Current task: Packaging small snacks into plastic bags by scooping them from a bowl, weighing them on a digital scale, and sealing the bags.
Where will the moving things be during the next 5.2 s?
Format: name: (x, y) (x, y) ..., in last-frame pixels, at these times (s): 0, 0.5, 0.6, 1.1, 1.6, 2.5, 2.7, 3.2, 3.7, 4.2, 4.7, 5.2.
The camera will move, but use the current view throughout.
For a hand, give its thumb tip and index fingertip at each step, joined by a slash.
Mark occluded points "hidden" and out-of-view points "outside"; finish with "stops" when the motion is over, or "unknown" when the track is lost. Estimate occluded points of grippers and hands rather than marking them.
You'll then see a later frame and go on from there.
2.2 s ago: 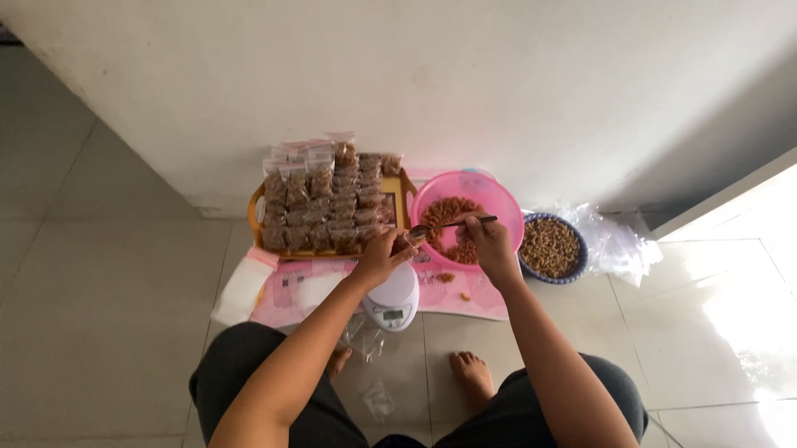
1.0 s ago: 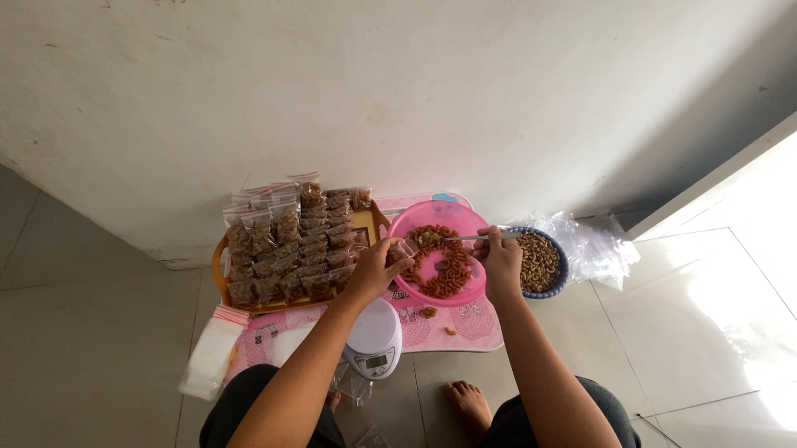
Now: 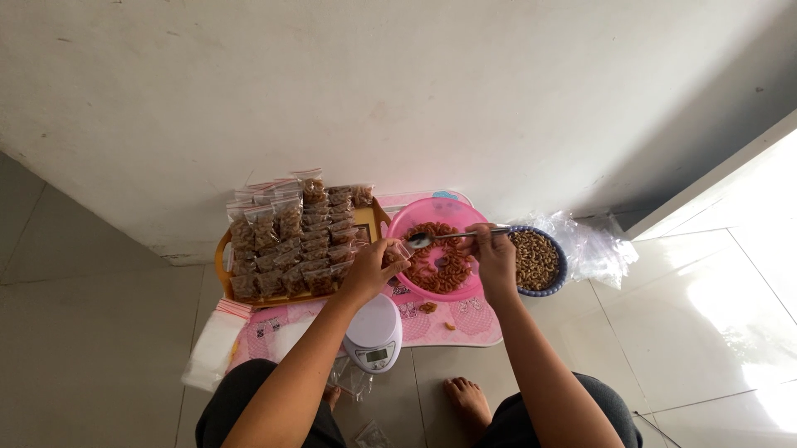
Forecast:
metal spoon: (457, 235) (445, 245) (447, 246) (462, 239) (470, 235) (494, 229) (502, 228) (516, 227) (500, 228) (455, 239) (423, 247) (431, 251)
small clear zip bag: (397, 253) (402, 256) (403, 256) (399, 254) (394, 255) (382, 300) (381, 304) (369, 308) (379, 307) (378, 278) (380, 265) (385, 267)
left hand: (410, 264)/(400, 246) (412, 267)/(404, 245) (415, 267)/(405, 245) (410, 266)/(400, 245) (406, 268)/(395, 246) (394, 310)/(384, 286) (395, 318)/(380, 282) (370, 287)/(355, 268) (394, 319)/(377, 284) (397, 283)/(382, 272) (389, 276)/(380, 255) (395, 279)/(384, 255)
right hand: (484, 225)/(467, 230) (461, 234)/(445, 243) (467, 234)/(449, 240) (494, 229)/(476, 233) (499, 228)/(483, 230) (521, 222)/(506, 223) (534, 222)/(517, 222) (551, 222)/(533, 223) (536, 221)/(517, 223) (486, 223)/(468, 232) (442, 236)/(429, 243) (452, 233)/(436, 245)

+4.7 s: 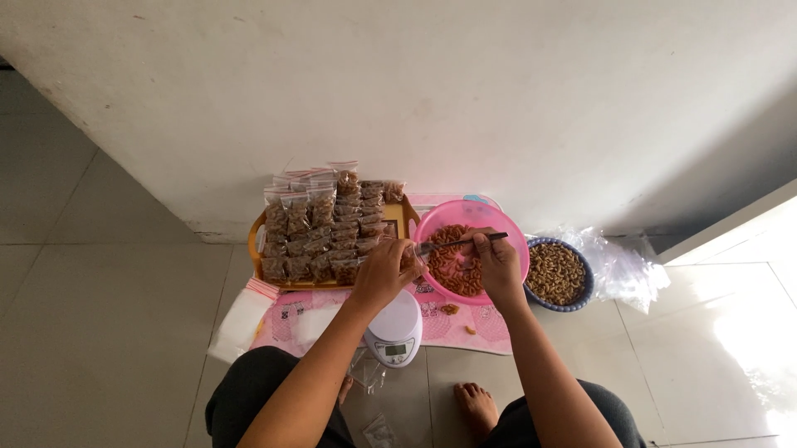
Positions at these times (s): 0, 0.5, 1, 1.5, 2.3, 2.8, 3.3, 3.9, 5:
metal spoon: (458, 243) (464, 248) (488, 240) (517, 232) (537, 234) (534, 235) (509, 235) (458, 247) (506, 226)
small clear zip bag: (412, 256) (418, 258) (412, 263) (405, 284) (397, 301) (397, 301) (409, 296) (415, 270) (409, 286)
left hand: (421, 268)/(413, 246) (426, 271)/(418, 246) (423, 273)/(412, 250) (415, 297)/(404, 278) (391, 259)/(376, 245) (397, 276)/(383, 259) (416, 310)/(405, 283) (426, 280)/(414, 258) (418, 294)/(406, 275)
right hand: (479, 233)/(465, 239) (487, 232)/(470, 243) (522, 228)/(502, 232) (542, 225)/(528, 228) (571, 227)/(552, 229) (568, 228)/(550, 230) (541, 224)/(523, 229) (474, 233)/(461, 242) (524, 218)/(512, 222)

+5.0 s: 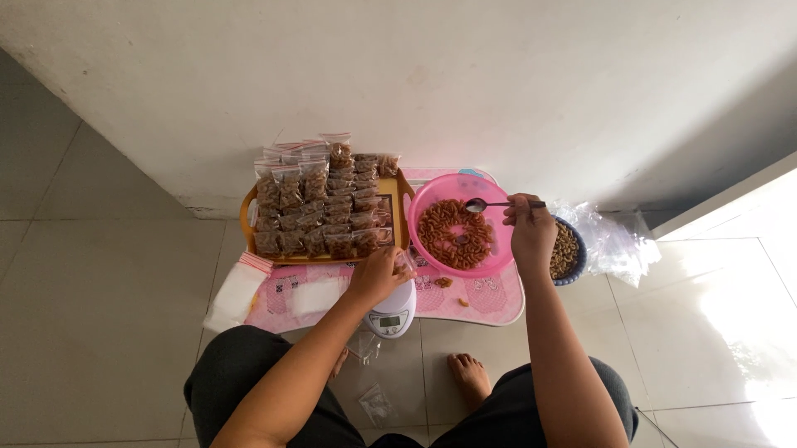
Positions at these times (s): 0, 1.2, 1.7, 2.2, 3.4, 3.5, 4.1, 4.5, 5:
metal spoon: (502, 204) (524, 221) (498, 217) (472, 209) (456, 187) stops
small clear zip bag: (403, 265) (390, 283) (402, 276) (397, 233) (407, 191) (413, 192) (428, 204) (432, 207) (435, 208)
left hand: (412, 273)/(400, 254) (388, 261)/(379, 251) (411, 291)/(395, 266) (402, 230)/(403, 232) (408, 172)/(411, 185) (415, 175)/(419, 185) (419, 192)/(422, 193) (431, 193)/(428, 196) (433, 193)/(432, 194)
right hand: (521, 196)/(509, 200) (549, 209)/(533, 215) (518, 203)/(505, 210) (475, 197)/(481, 204) (456, 193)/(459, 182) (452, 188)/(454, 185) (436, 201)/(440, 191) (432, 197)/(433, 194) (439, 192)/(437, 200)

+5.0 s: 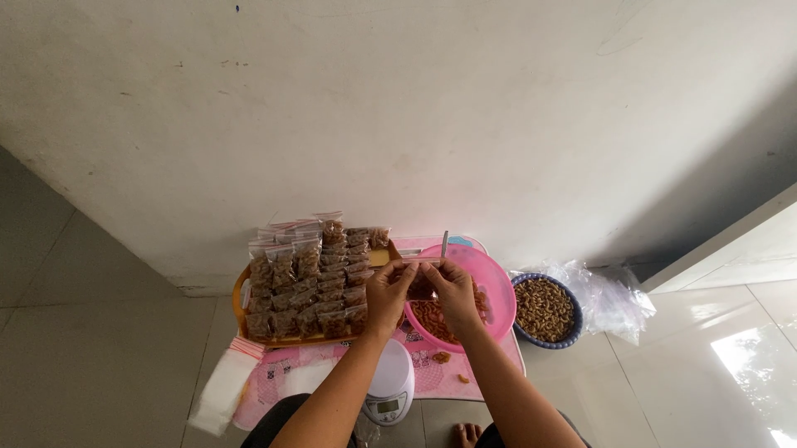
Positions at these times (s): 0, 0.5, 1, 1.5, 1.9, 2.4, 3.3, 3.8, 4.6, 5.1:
small clear zip bag: (421, 280) (423, 280) (419, 278) (419, 279) (415, 280) (388, 276) (340, 237) (337, 235) (355, 234) (364, 234)
left hand: (418, 266)/(417, 266) (417, 270)/(421, 270) (415, 266)/(416, 268) (409, 263)/(413, 265) (404, 264)/(410, 264) (378, 261)/(383, 260) (296, 241)/(305, 244) (299, 238)/(308, 242) (298, 234)/(309, 237) (324, 252)/(328, 255)
right hand: (423, 264)/(422, 272) (423, 269)/(422, 272) (429, 266)/(424, 266) (434, 264)/(425, 264) (435, 266)/(424, 264) (394, 290)/(396, 280) (339, 240)/(348, 236) (334, 236)/(345, 232) (347, 240)/(356, 230) (392, 265)/(395, 256)

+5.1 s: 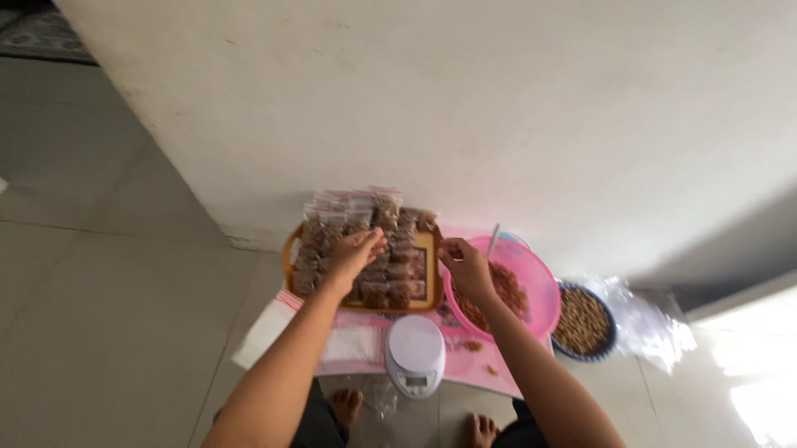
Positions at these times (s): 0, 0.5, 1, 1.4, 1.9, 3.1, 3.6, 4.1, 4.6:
small clear zip bag: hidden (362, 336) (371, 326) (422, 297) (462, 291) (470, 298) (476, 298) (473, 298) (461, 271)
left hand: (377, 228)/(378, 233) (385, 301)/(379, 296) (369, 328)/(366, 317) (411, 304)/(404, 297) (461, 302)/(453, 263) (480, 317)/(477, 272) (478, 310)/(481, 279) (468, 305)/(470, 284) (472, 283)/(462, 259)
right hand: (439, 253)/(443, 245) (471, 297)/(471, 285) (499, 304)/(497, 294) (485, 313)/(485, 299) (480, 293)/(478, 289) (469, 296)/(477, 289) (468, 302)/(472, 300) (475, 298)/(480, 299) (497, 269)/(496, 270)

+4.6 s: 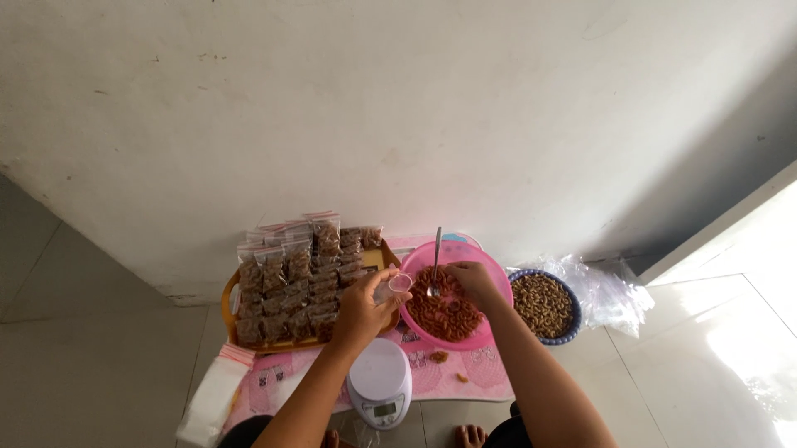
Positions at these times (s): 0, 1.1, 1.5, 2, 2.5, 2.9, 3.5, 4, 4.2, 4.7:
metal spoon: (436, 261) (482, 285) (466, 307) (465, 290) (471, 277) (465, 276) (481, 279) (477, 300) (468, 302) (457, 291)
small clear zip bag: (394, 287) (394, 299) (392, 307) (395, 304) (407, 298) (411, 297) (407, 296) (404, 295) stops
left hand: (411, 296)/(398, 273) (409, 309)/(397, 286) (407, 317)/(394, 294) (410, 314)/(396, 289) (424, 308)/(410, 286) (428, 309)/(412, 286) (425, 308)/(409, 284) (418, 306)/(404, 282) stops
right hand: (445, 271)/(446, 273) (480, 270)/(482, 276) (474, 283)/(473, 297) (491, 270)/(479, 281) (502, 253)/(487, 267) (496, 252)/(481, 267) (500, 258)/(490, 271) (486, 274)/(486, 293) (477, 283)/(474, 295) (485, 277)/(473, 286)

